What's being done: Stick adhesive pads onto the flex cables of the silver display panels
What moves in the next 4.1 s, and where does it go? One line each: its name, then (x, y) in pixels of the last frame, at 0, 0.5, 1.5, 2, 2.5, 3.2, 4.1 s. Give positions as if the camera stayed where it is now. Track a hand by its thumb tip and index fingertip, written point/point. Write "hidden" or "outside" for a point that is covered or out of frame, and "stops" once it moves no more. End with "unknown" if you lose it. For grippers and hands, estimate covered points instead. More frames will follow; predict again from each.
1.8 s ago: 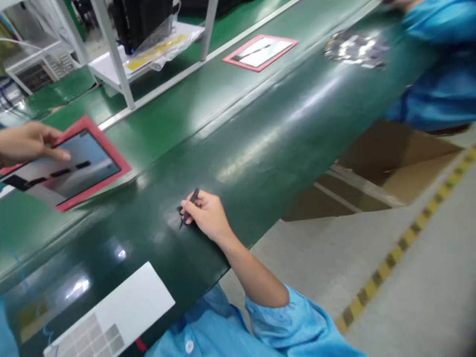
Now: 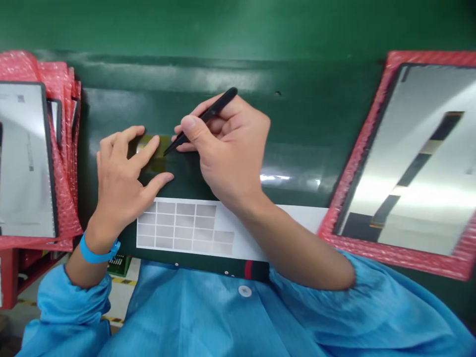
black tweezers: (203, 118) (195, 119) (194, 118) (224, 107) outside outside outside
small yellow adhesive tape piece: (164, 156) (164, 156) (162, 155) (166, 151) (436, 207) (427, 206) (422, 207)
left hand: (169, 176)/(162, 142) (172, 177)/(165, 143) (171, 176)/(165, 144) (166, 172)/(163, 135) (301, 217)/(354, 198) (369, 223)/(406, 205) (373, 229)/(435, 210)
right hand: (172, 118)/(190, 126) (165, 116)/(186, 127) (161, 110)/(183, 127) (205, 68)/(213, 97) outside outside outside

